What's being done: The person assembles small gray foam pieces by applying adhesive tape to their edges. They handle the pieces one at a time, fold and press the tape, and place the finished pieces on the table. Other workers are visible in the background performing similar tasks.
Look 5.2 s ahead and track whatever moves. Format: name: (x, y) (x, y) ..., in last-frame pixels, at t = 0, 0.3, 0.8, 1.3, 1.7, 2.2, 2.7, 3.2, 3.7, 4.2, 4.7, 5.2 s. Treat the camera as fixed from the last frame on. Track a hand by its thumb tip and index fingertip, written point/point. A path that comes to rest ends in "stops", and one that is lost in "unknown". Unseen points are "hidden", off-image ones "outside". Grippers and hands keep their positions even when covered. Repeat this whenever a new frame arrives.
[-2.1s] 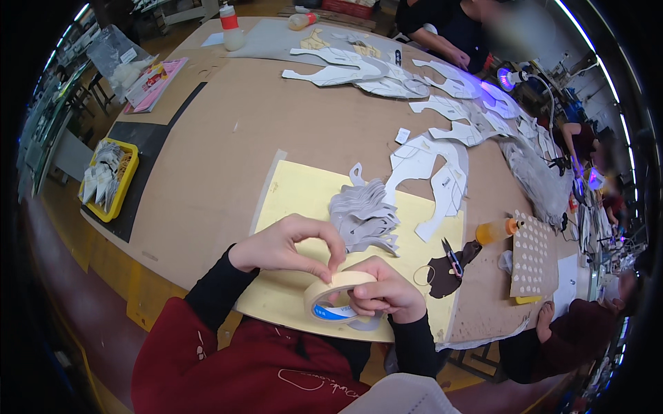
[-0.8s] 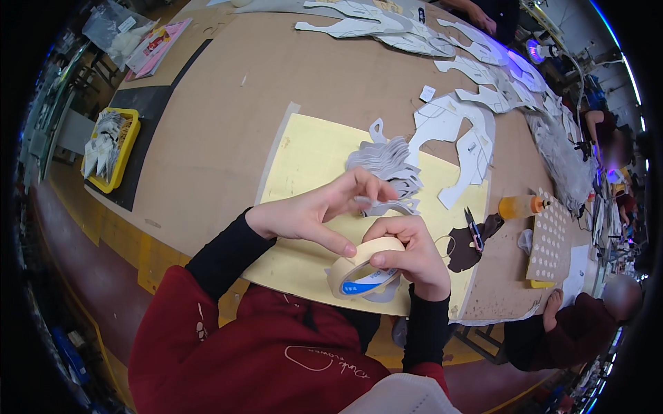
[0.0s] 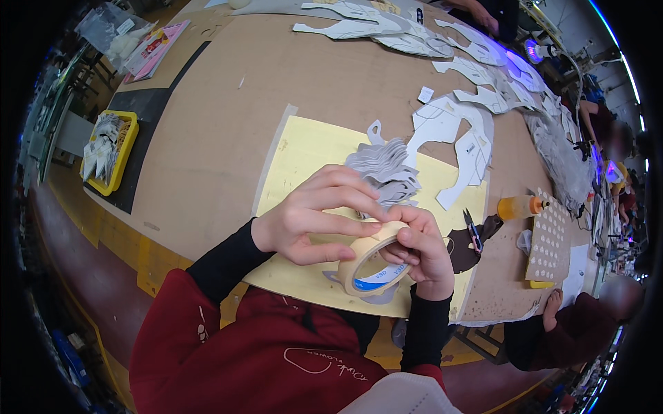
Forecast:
roll of beige masking tape: (376, 259) (371, 263) (369, 253) (371, 261) (371, 265) (384, 278) (378, 248) (373, 265) (378, 253) (379, 246) (372, 250) (377, 222)
left hand: (352, 249)/(370, 234) (354, 255)/(371, 236) (359, 228)/(359, 219) (363, 229)/(362, 223) (363, 235)/(362, 230) (356, 251)/(363, 244) (363, 230)/(366, 220) (362, 219)/(360, 218) (358, 224)/(358, 218) (359, 233)/(362, 228) (361, 237)/(355, 225) (361, 214)/(372, 202)
right hand: (396, 227)/(386, 233) (385, 230)/(375, 236) (382, 216)/(374, 227) (389, 209)/(372, 230) (384, 213)/(368, 233) (389, 212)/(358, 244) (387, 217)/(378, 222) (367, 248)/(366, 246) (370, 236)/(366, 223) (378, 231)/(377, 210) (369, 243)/(374, 224) (370, 227)/(384, 216)

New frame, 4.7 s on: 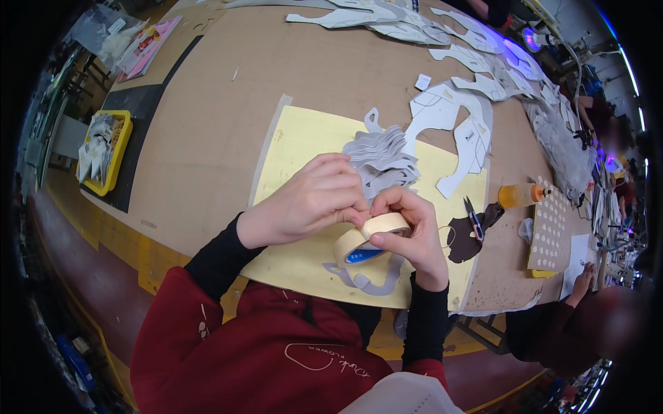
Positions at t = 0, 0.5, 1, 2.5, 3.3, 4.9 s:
roll of beige masking tape: (372, 240) (376, 211) (379, 206) (418, 192) (455, 176) (445, 174)
left hand: (360, 227)/(354, 214) (360, 203)/(370, 191) (357, 206)/(363, 197) (387, 214)/(402, 200) (443, 187)/(453, 179) (431, 178)/(434, 169)
right hand: (368, 233)/(373, 213) (369, 216)/(384, 205) (366, 212)/(389, 213) (398, 216)/(430, 231) (453, 198)/(461, 205) (439, 186)/(454, 189)

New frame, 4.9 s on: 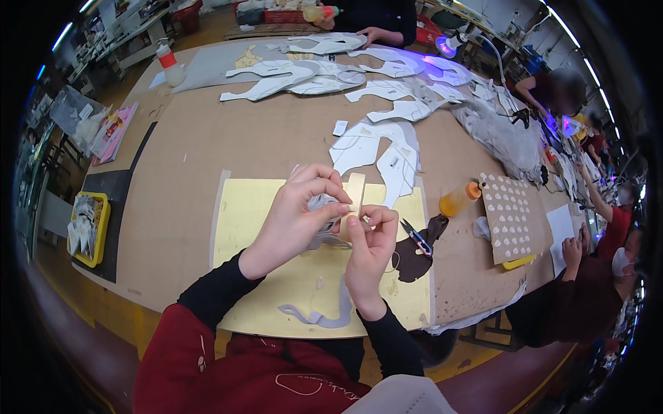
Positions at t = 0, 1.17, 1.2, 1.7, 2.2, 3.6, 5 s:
roll of beige masking tape: (353, 205) (374, 214) (376, 215) (366, 215) (367, 214) (343, 251) (338, 271)
left hand: (340, 212)/(341, 204) (351, 218)/(368, 196) (351, 211)/(365, 183) (349, 226)/(354, 220) (349, 220)/(352, 202) (327, 234)/(349, 231) (353, 253)/(354, 249)
right hand: (350, 217)/(367, 216) (382, 217)/(395, 216) (382, 219)/(395, 218) (371, 220)/(378, 215) (366, 223)/(384, 218) (377, 227)/(383, 203) (368, 235)/(368, 213)

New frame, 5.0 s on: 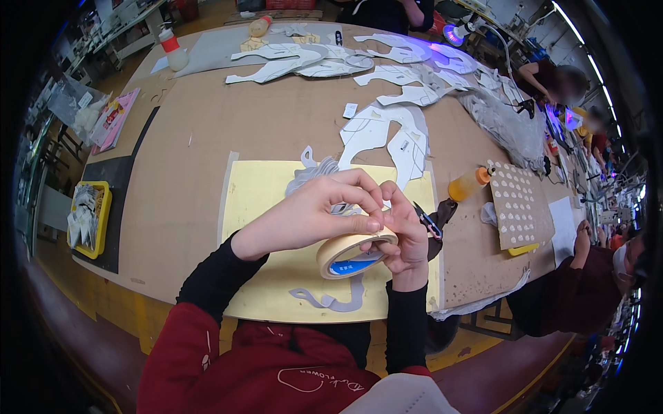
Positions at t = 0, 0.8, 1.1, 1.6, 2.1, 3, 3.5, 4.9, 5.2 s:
roll of beige masking tape: (356, 253) (350, 265) (365, 259) (357, 266) (354, 259) (385, 334) (371, 349) hidden hidden
left hand: (373, 233)/(373, 230) (380, 229)/(378, 213) (382, 210)/(387, 208) (368, 241)/(372, 231) (369, 226)/(367, 221) (359, 317)/(370, 312) (355, 346)/(348, 339) (327, 407)/(332, 401) (331, 404)/(332, 399)
right hand: (385, 216)/(384, 194) (373, 222)/(362, 201) (392, 216)/(377, 187) (380, 223)/(376, 208) (377, 234)/(378, 206) (373, 336)/(384, 319) (365, 357)/(380, 346) (350, 407)/(350, 392) (353, 404)/(349, 389)

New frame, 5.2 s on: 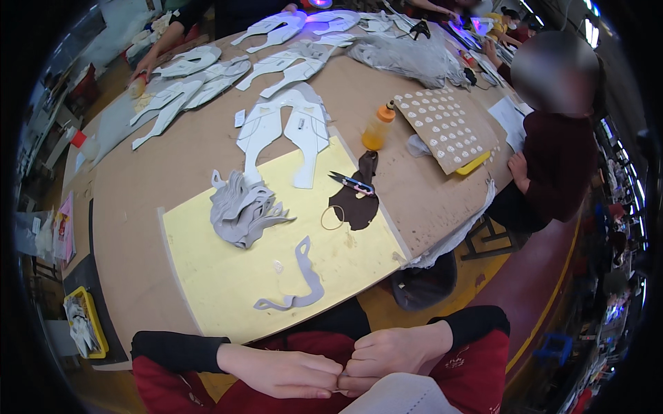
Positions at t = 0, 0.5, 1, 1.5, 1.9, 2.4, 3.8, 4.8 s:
roll of beige masking tape: hidden (345, 355) (333, 312) (335, 322) (338, 335) (339, 330) (317, 332) (324, 275)
left hand: (323, 399)/(328, 394) (317, 345)/(325, 340) (311, 292)/(320, 250) (337, 315)/(350, 296) (341, 313)/(355, 299) (350, 304)/(363, 296) (286, 344)/(293, 331) (327, 264)/(329, 261)
right hand: (351, 391)/(339, 379) (344, 356)/(340, 348) (330, 318)/(324, 293) (345, 303)/(334, 302) (338, 331)/(329, 313) (346, 315)/(339, 304) (305, 331)/(294, 318) (341, 269)/(343, 261)

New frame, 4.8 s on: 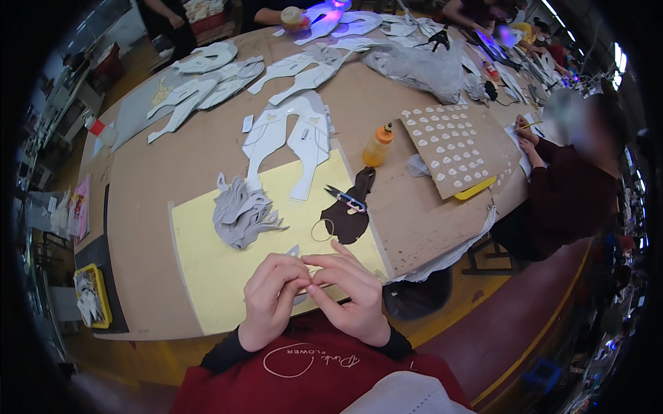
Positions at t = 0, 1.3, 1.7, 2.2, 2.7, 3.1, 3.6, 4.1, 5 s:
roll of beige masking tape: (308, 282) (451, 224) stops
small piece of beige tape: hidden (266, 234) (277, 313) (308, 286) (277, 266) (276, 266) (282, 255) (296, 235) (287, 250)
left hand: (302, 278)/(304, 276) (253, 239)/(220, 206) (279, 316)/(275, 313) (261, 294)/(259, 286) (278, 285)/(274, 276) stops
right hand: (312, 285)/(314, 279) (406, 238)/(418, 228) (283, 318)/(276, 306) (309, 290)/(306, 280) (284, 265)/(280, 261) (281, 265)/(280, 262) (285, 257)/(283, 253) (299, 240)/(298, 233) (289, 252)/(288, 247)

